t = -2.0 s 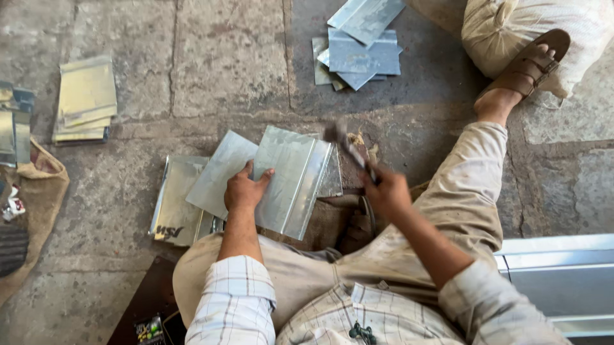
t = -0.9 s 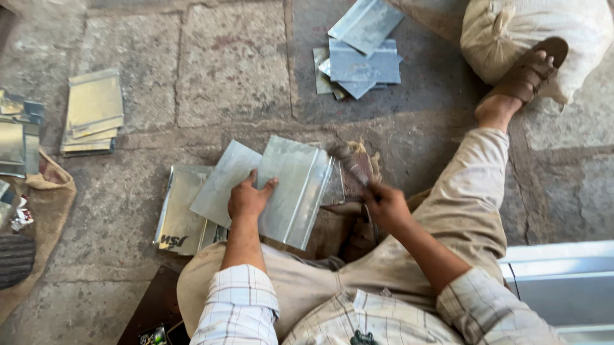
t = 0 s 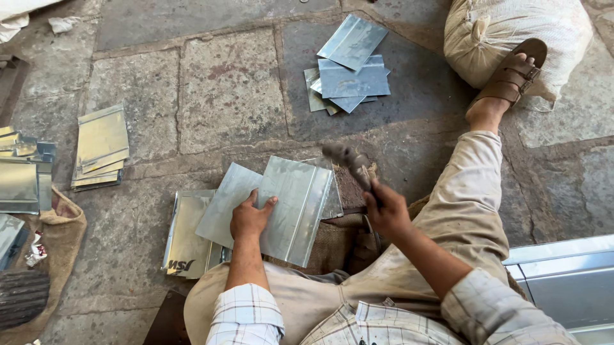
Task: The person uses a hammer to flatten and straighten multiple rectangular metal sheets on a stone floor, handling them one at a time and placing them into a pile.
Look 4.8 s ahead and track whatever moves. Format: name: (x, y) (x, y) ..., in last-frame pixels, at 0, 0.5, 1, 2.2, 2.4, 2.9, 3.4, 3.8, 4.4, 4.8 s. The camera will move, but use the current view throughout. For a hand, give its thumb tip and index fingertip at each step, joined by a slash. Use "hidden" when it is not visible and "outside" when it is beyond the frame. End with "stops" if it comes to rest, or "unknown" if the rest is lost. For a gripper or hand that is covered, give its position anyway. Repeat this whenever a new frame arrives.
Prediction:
hammer: (357, 172) (356, 187) (386, 208) (380, 187) (437, 144) (356, 211) (356, 220) (371, 196) (353, 196) (362, 181)
ridged rectangular metal sheet: (293, 210) (290, 212) (288, 200) (287, 186) (283, 182) (283, 181) (282, 183) (290, 187) (298, 200) (299, 203)
left hand: (278, 200)/(255, 190) (276, 200)/(252, 190) (262, 190)/(256, 203) (254, 185)/(252, 195) (267, 184)/(256, 192) (271, 186)/(261, 195) (269, 186)/(257, 193) (276, 189)/(250, 178) (282, 196)/(263, 178) (280, 197)/(261, 182)
right hand: (364, 190)/(365, 176) (360, 193)/(363, 184) (382, 208)/(378, 217) (387, 208)/(387, 197) (442, 188)/(430, 176) (367, 220)/(365, 207) (367, 229)/(365, 213) (369, 217)/(369, 201) (358, 213)/(357, 198) (364, 193)/(366, 185)

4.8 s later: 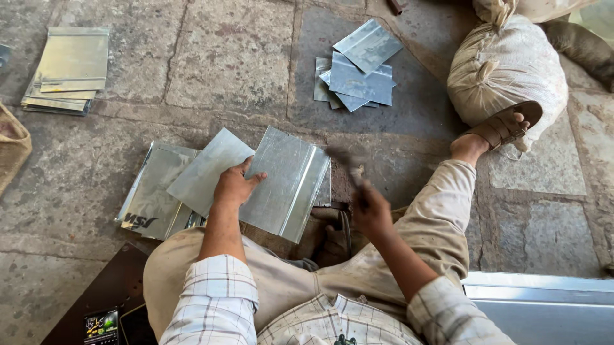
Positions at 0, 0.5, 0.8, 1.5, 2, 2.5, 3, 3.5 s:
hammer: (356, 177) (351, 166) (350, 164) (498, 218) (425, 145) (351, 178) (333, 210) (417, 225)
ridged rectangular metal sheet: (285, 184) (285, 184) (284, 183) (272, 157) (275, 158) stops
left hand: (269, 174)/(252, 154) (269, 173)/(251, 152) (266, 169)/(252, 170) (264, 158)/(235, 165) (265, 160)/(237, 167) stops
right hand: (355, 189)/(358, 182) (352, 181)/(357, 168) (352, 180)/(356, 168) (427, 215)/(439, 203) (407, 190)/(418, 168) (357, 201)/(360, 190) (340, 226)/(340, 211) (371, 225)/(373, 210)

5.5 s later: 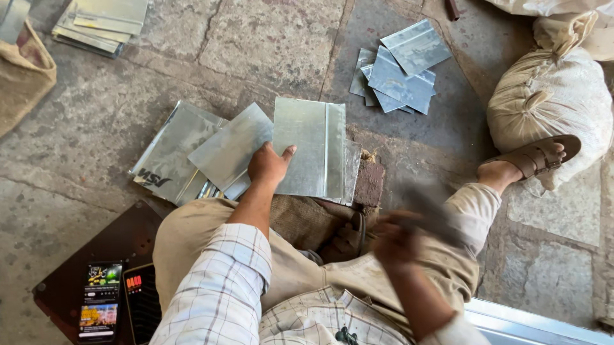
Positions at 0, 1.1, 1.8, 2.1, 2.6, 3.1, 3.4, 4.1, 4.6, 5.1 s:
hammer: (422, 216) (398, 161) (443, 149) (364, 200) (513, 231) (443, 164) (384, 198) (373, 191) (534, 211) (453, 132)
ridged rectangular metal sheet: (308, 148) (310, 152) (317, 163) (318, 163) (318, 169) (318, 172) (317, 172) (315, 174) stops
left hand: (296, 147)/(270, 148) (297, 151)/(273, 146) (303, 154)/(278, 135) (304, 155)/(279, 135) (305, 159)/(283, 134) (304, 161)/(285, 137) stops
right hand: (391, 227)/(397, 207) (407, 195)/(419, 172) (435, 195)/(447, 175) (358, 221)/(357, 213) (463, 253)/(456, 232) (450, 208)/(454, 185) (382, 218)/(379, 207) (378, 214)/(374, 209) (468, 220)/(460, 198) (443, 184)/(439, 172)

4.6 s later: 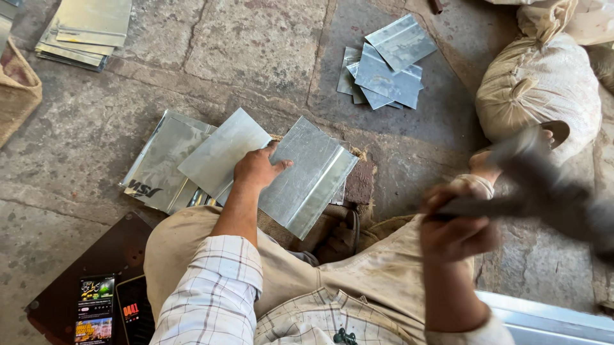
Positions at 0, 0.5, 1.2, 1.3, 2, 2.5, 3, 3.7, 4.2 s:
hammer: (518, 199) (435, 125) (469, 113) (553, 176) (521, 157) (409, 121) (359, 169) (358, 169) (398, 171)
right hand: (455, 212)/(446, 191) (429, 178)/(425, 166) (470, 177)/(466, 159) (502, 198)/(500, 171) (455, 196)/(453, 173) (413, 166)/(417, 159) (365, 188)/(371, 176) (360, 187)/(367, 175) (391, 184)/(387, 173)

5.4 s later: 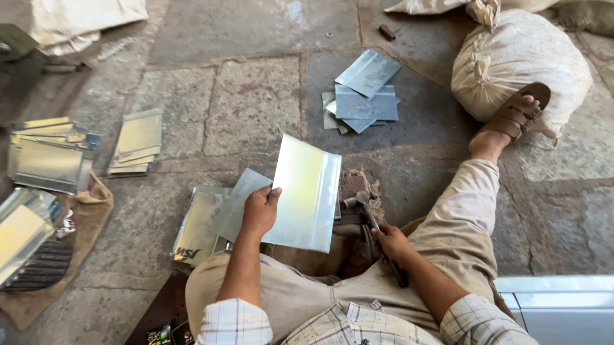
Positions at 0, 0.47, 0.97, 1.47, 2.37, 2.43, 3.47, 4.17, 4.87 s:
hammer: (375, 226) (374, 225) (377, 225) (430, 151) (432, 206) (361, 209) (473, 181) (471, 195) (486, 199)
ridged rectangular metal sheet: (303, 194) (300, 201) (293, 198) (288, 185) (289, 183) (290, 183) (295, 184) (299, 184) (300, 185)
left hand: (281, 187)/(276, 198) (268, 201)/(268, 185) (279, 197)/(267, 210) (278, 187)/(259, 200) (279, 187)/(265, 201) (279, 187)/(264, 201) (284, 188)/(269, 200) stops
right hand: (368, 225)/(365, 230) (365, 222)/(363, 223) (369, 220)/(365, 224) (435, 179)/(418, 172) (381, 219)/(380, 204) (352, 232)/(350, 219) (438, 188)/(438, 163) (453, 194)/(441, 179) (423, 198)/(424, 178)

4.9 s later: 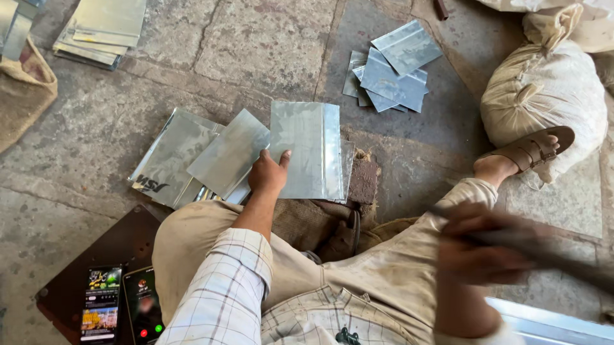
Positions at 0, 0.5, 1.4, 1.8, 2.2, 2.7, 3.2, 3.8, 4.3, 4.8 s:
hammer: (542, 254) (483, 139) (497, 240) (433, 152) (357, 198) (550, 261) (479, 143) (380, 158) (351, 193) (512, 250)
ridged rectangular metal sheet: (305, 150) (307, 152) (309, 156) (309, 162) (312, 165) (312, 168) (310, 173) stops
left hand: (291, 149)/(266, 151) (292, 151)/(268, 150) (294, 156)/(270, 156) (294, 161)/(270, 159) (300, 157)/(271, 154) (300, 160)/(270, 148) stops
right hand: (466, 225)/(475, 205) (466, 193)/(468, 175) (420, 208)/(428, 190) (423, 200)/(428, 190) (366, 214)/(370, 207) (483, 231)/(501, 217) (476, 202)/(464, 187) (390, 202)/(393, 186) (362, 210)/(364, 205) (437, 212)/(438, 199)

